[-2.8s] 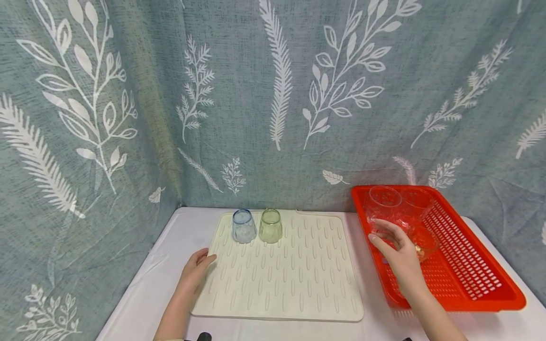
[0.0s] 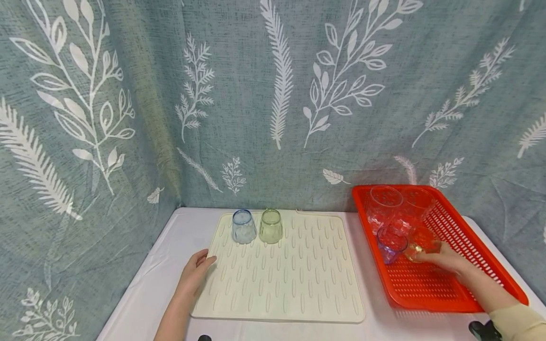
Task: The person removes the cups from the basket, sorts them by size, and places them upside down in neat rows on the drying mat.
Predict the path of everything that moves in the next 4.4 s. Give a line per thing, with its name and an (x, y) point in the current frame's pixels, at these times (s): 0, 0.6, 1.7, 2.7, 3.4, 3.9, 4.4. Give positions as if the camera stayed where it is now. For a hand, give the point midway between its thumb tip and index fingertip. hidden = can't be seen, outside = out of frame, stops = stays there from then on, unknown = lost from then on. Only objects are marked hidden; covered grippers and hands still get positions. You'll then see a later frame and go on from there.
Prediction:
green glass cup: (421, 244) (422, 245) (427, 234) (402, 228) (355, 236) (334, 248) (322, 256)
right hand: (408, 244) (406, 243) (411, 233) (384, 225) (338, 235) (318, 247) (307, 256)

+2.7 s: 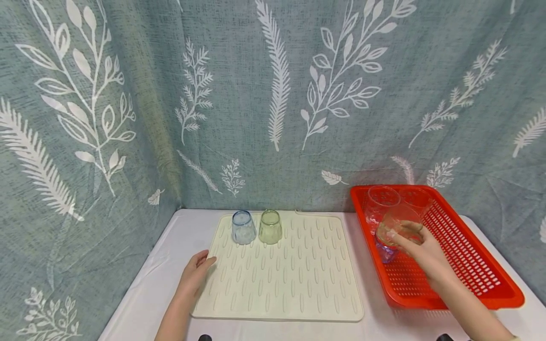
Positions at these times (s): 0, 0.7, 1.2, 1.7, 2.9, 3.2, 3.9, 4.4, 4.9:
green glass cup: (398, 227) (352, 235) (332, 248) (320, 255) (306, 266) (304, 271) (302, 270) (299, 264) (298, 265)
left hand: (202, 251) (202, 251) (202, 252) (204, 250) (280, 257) (286, 259) (283, 257) (273, 251) (272, 253)
right hand: (382, 225) (337, 235) (317, 247) (306, 256) (296, 265) (293, 270) (291, 268) (294, 259) (294, 260)

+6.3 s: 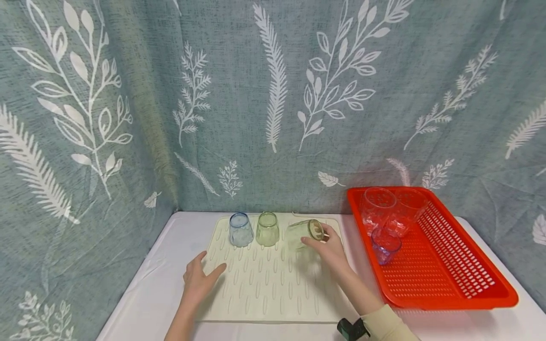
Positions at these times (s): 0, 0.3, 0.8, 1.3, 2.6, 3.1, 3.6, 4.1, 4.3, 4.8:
right hand: (297, 229) (297, 223) (292, 220) (287, 221) (288, 226) (293, 225) (306, 224) (334, 221) (346, 223) (369, 230)

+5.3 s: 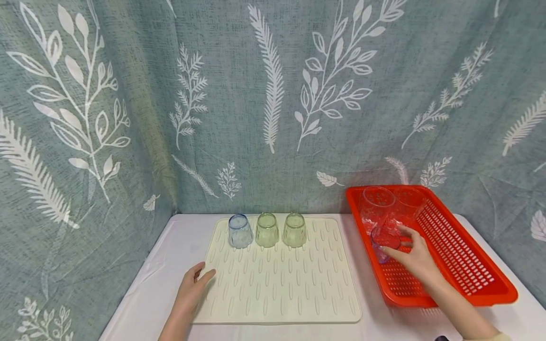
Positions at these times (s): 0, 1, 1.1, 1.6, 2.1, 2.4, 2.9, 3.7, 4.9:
blue glass cup: (386, 244) (386, 244) (386, 244) (386, 245) (386, 244) (387, 242) (390, 232) (375, 226) (322, 252)
right hand: (376, 235) (377, 245) (376, 245) (372, 244) (371, 244) (372, 242) (375, 231) (359, 224) (309, 252)

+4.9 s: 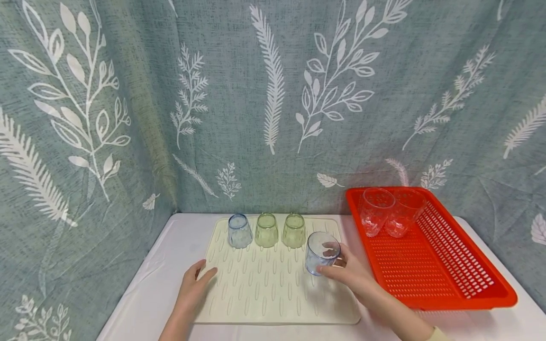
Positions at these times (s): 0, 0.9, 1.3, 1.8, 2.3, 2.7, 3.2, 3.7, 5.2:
blue glass cup: (322, 254) (310, 265) (303, 268) (299, 273) (299, 275) (299, 268) (297, 262) (296, 263) (325, 232)
left hand: (201, 260) (263, 249) (280, 255) (287, 261) (286, 262) (277, 254) (269, 248) (269, 249) (200, 256)
right hand: (308, 253) (298, 264) (293, 268) (289, 273) (289, 274) (293, 263) (293, 258) (294, 258) (318, 225)

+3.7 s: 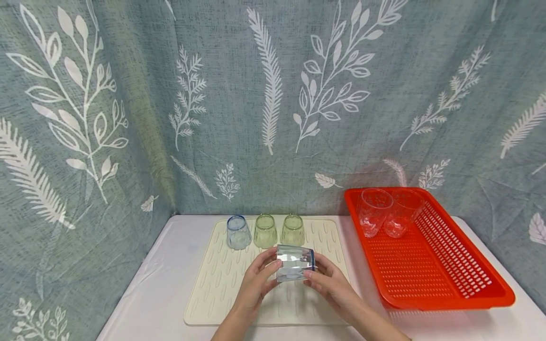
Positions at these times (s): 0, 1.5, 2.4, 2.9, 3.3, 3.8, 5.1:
blue glass cup: (295, 263) (323, 233) stops
left hand: (267, 250) (199, 257) (195, 263) unknown
right hand: (293, 258) (316, 225) (313, 223) (312, 223) (312, 223) (308, 219) (372, 192)

